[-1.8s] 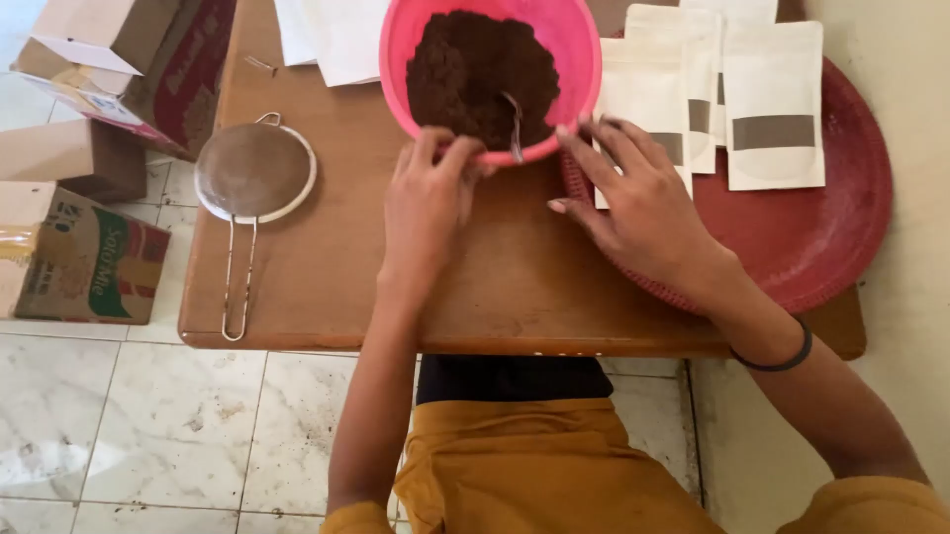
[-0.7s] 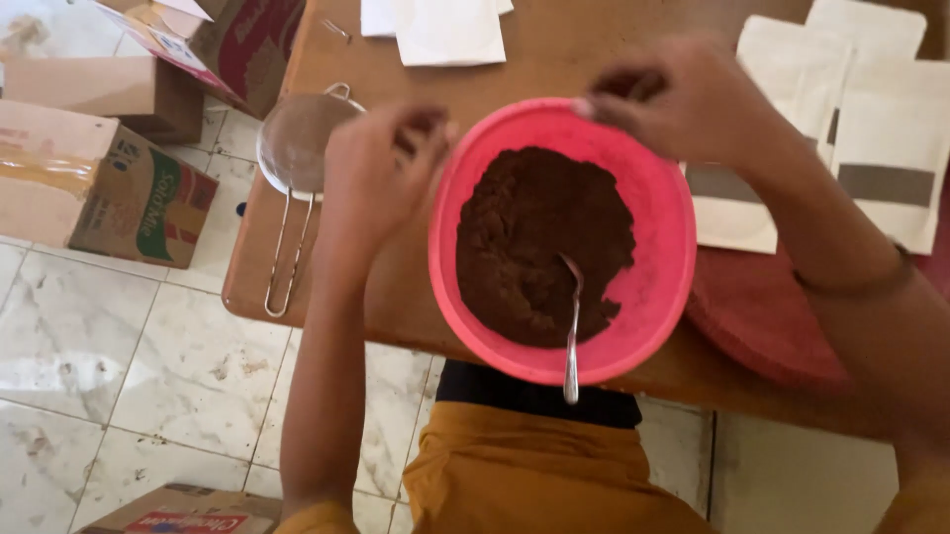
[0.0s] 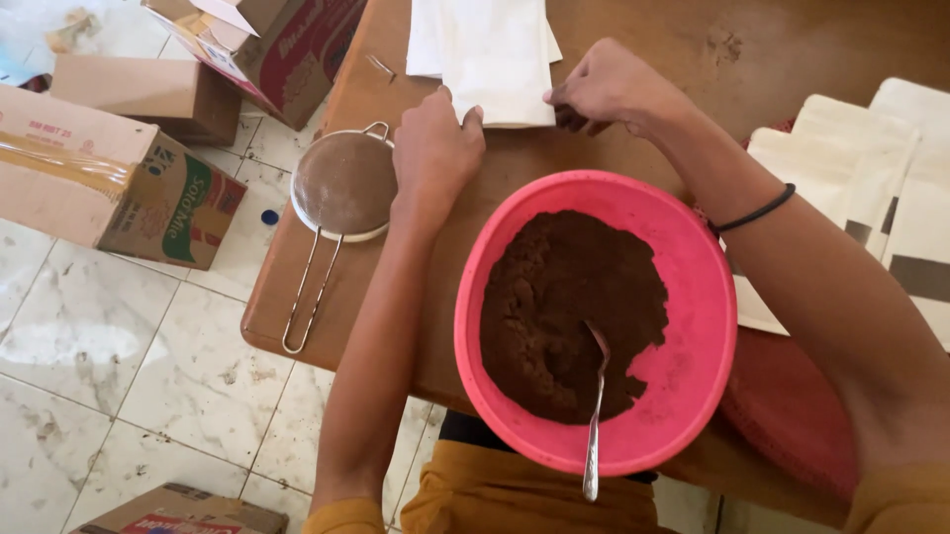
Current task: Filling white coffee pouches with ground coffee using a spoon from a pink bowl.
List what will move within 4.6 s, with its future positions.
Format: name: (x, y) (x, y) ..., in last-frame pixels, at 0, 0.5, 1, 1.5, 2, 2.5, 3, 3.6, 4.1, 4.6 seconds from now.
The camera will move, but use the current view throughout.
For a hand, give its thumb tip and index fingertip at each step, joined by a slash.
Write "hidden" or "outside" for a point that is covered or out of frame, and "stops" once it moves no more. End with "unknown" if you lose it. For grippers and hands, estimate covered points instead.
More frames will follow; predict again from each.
metal spoon: (597, 406) (597, 406) (597, 406) (597, 406) (597, 406) (597, 406) (614, 362) (634, 271) (619, 263) (622, 261)
white coffee pouch with window: (497, 56) (489, 199) (565, 453) outside (528, 513) (486, 416) (460, 440) (481, 444) (474, 423) (473, 442)
left hand: (473, 110)/(455, 124) (461, 130)/(363, 62) (617, 319)/(415, 124) (526, 413)/(459, 264) (595, 435)/(505, 267) (502, 379)/(436, 280) (473, 429)/(410, 300) (487, 453)/(463, 336) (481, 431)/(464, 319) (474, 463)/(475, 325)
right hand: (541, 97)/(551, 121) (532, 165)/(551, 188) (493, 391)/(532, 404) (607, 357)/(593, 335) (586, 345)/(593, 337) outside/(570, 431) (627, 434)/(620, 401) (645, 314)/(651, 305) (631, 284)/(627, 267) (636, 274)/(632, 257)

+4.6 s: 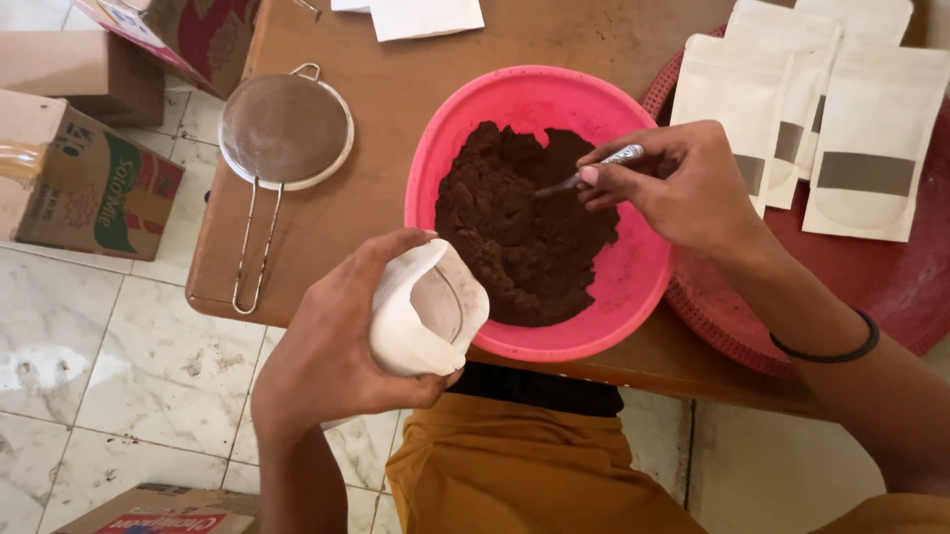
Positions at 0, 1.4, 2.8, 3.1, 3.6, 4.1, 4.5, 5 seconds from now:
metal spoon: (573, 181) (672, 156) (724, 122) (762, 107) (726, 130) (919, 120) (595, 159) (552, 148)
white coffee pouch with window: (416, 314) (439, 202) (520, 144) (665, 84) (633, 71) (514, 34) (213, 89) (381, 259)
left hand: (440, 380)/(424, 241) (518, 254)/(514, 116) (629, 217)/(665, 18) (705, 173)/outside (686, 149)/outside (623, 111)/outside (394, 178)/(88, 87) (440, 330)/(426, 195)
right hand: (582, 177)/(578, 163) (727, 127)/(729, 124) (769, 81)/(775, 81) (873, 133)/(872, 126) (838, 256)/(832, 217) (908, 325)/(848, 301) (632, 209)/(620, 194) (581, 163)/(571, 161)

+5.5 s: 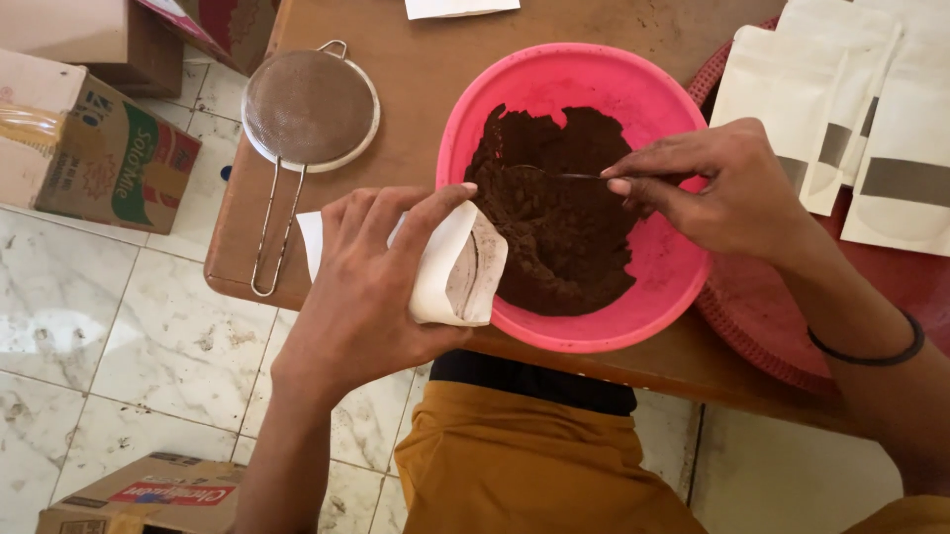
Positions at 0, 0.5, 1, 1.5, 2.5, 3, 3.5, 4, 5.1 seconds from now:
metal spoon: (586, 177) (602, 184) (625, 184) (734, 137) (767, 149) (747, 155) (756, 145) (768, 133) (597, 263)
white coffee pouch with window: (423, 264) (438, 256) (435, 251) (471, 215) (489, 191) (491, 192) (509, 187) (556, 160) (428, 177)
left hand: (490, 331)/(466, 190) (485, 317)/(479, 181) (486, 316)/(479, 179) (525, 269)/(522, 131) (578, 240)/(592, 109) (581, 257)/(598, 112) (599, 251)/(613, 105) (612, 229)/(606, 70) (508, 238)/(402, 68)
right hand: (612, 190)/(609, 177) (622, 185)/(619, 171) (644, 162)/(638, 153) (776, 93)/(775, 91) (796, 102)/(794, 102) (767, 106)/(765, 109) (767, 83)/(763, 91) (762, 61)/(775, 89) (620, 281)/(598, 266)

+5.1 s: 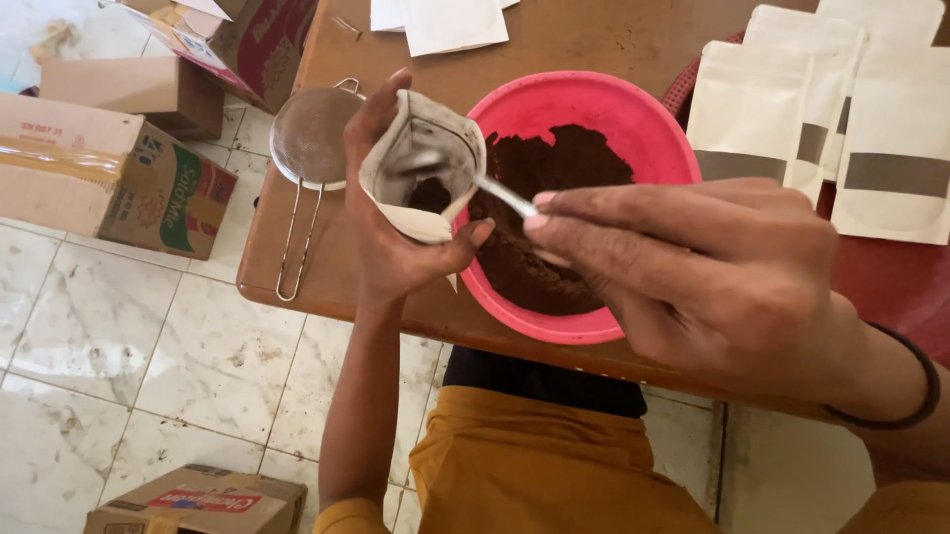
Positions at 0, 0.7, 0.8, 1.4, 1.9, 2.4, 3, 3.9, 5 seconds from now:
pink plastic bowl of ground coffee: (576, 208) (576, 208) (576, 208) (562, 172) (590, 43) (593, 73) stops
metal spoon: (502, 193) (629, 215) (625, 232) (589, 236) (598, 101) (604, 89) stops
white coffee pouch with window: (419, 175) (380, 192) (376, 193) (347, 199) (327, 202) (469, 250) (538, 190) (527, 175) (535, 177)
left hand: (489, 225)/(394, 88) (445, 235)/(347, 123) (439, 231)/(338, 127) (421, 239)/(325, 141) (381, 234)/(320, 148) (429, 276)/(531, 224) (557, 274)/(538, 252) (519, 237)/(525, 260) (565, 268)/(544, 244)
right hand: (564, 239)/(544, 227) (641, 264)/(644, 252) (628, 274)/(630, 262) (581, 314)/(587, 264) (566, 151)/(593, 107) (546, 366)/(544, 335) (546, 297)/(559, 276) (558, 239)/(567, 234) (577, 249)/(581, 241)

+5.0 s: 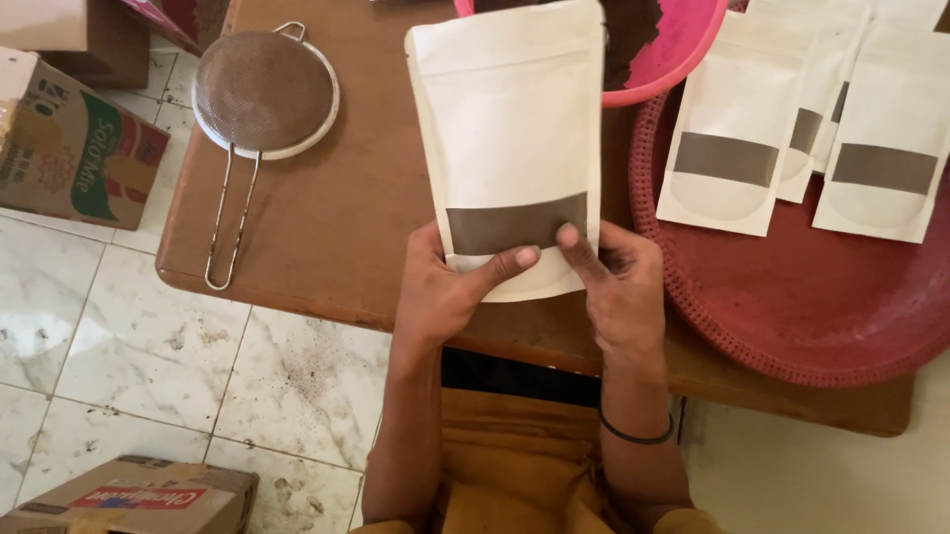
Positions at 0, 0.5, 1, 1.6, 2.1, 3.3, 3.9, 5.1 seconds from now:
white coffee pouch with window: (511, 156) (528, 194) (529, 213) (550, 239) (545, 280) (542, 299) (545, 295) (545, 280)
left hand: (542, 265)/(519, 236) (548, 271)/(518, 255) (550, 261)/(521, 258) (561, 254)/(528, 270) (567, 251)/(529, 251) (549, 262)/(532, 252) (545, 256)/(526, 246) (510, 230)/(494, 234)
right hand: (555, 240)/(559, 230) (563, 245)/(568, 233) (550, 248)/(554, 234) (563, 233)/(564, 243) (553, 242)/(566, 235) (549, 257)/(562, 244) (560, 249)/(576, 233) (590, 222)/(609, 215)

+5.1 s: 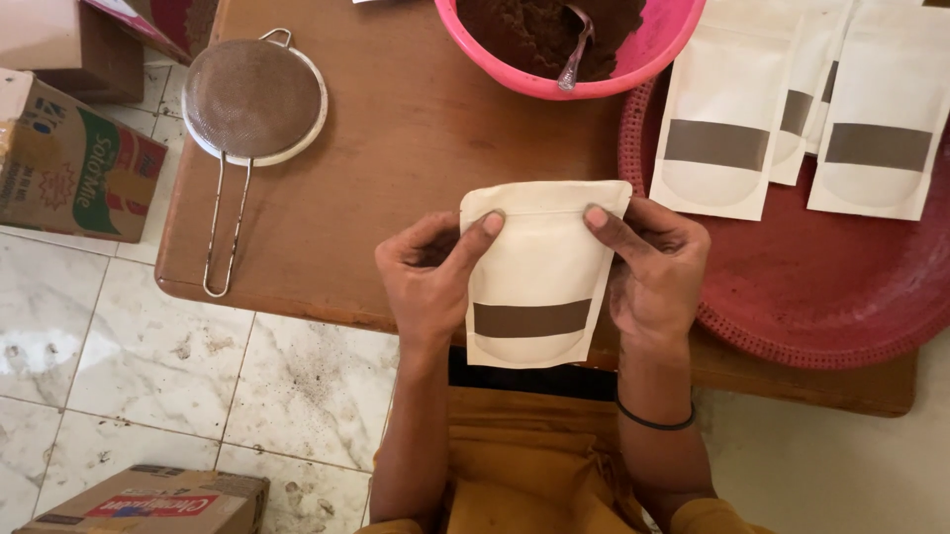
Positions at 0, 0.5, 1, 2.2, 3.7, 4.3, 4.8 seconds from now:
white coffee pouch with window: (537, 273) (533, 274) (543, 248) (532, 156) (451, 136) (526, 151) (517, 179)
left hand: (499, 224)/(484, 229) (552, 232)/(518, 237) (556, 243)/(519, 217) (477, 201)/(494, 223) (468, 204)/(473, 184) (542, 241)/(517, 239) (558, 265)/(524, 250)
right hand: (580, 213)/(598, 205) (562, 215)/(577, 209) (600, 194)/(582, 200) (515, 244)/(543, 216) (521, 257)/(567, 193) (539, 251)/(567, 218) (520, 277)/(554, 239)

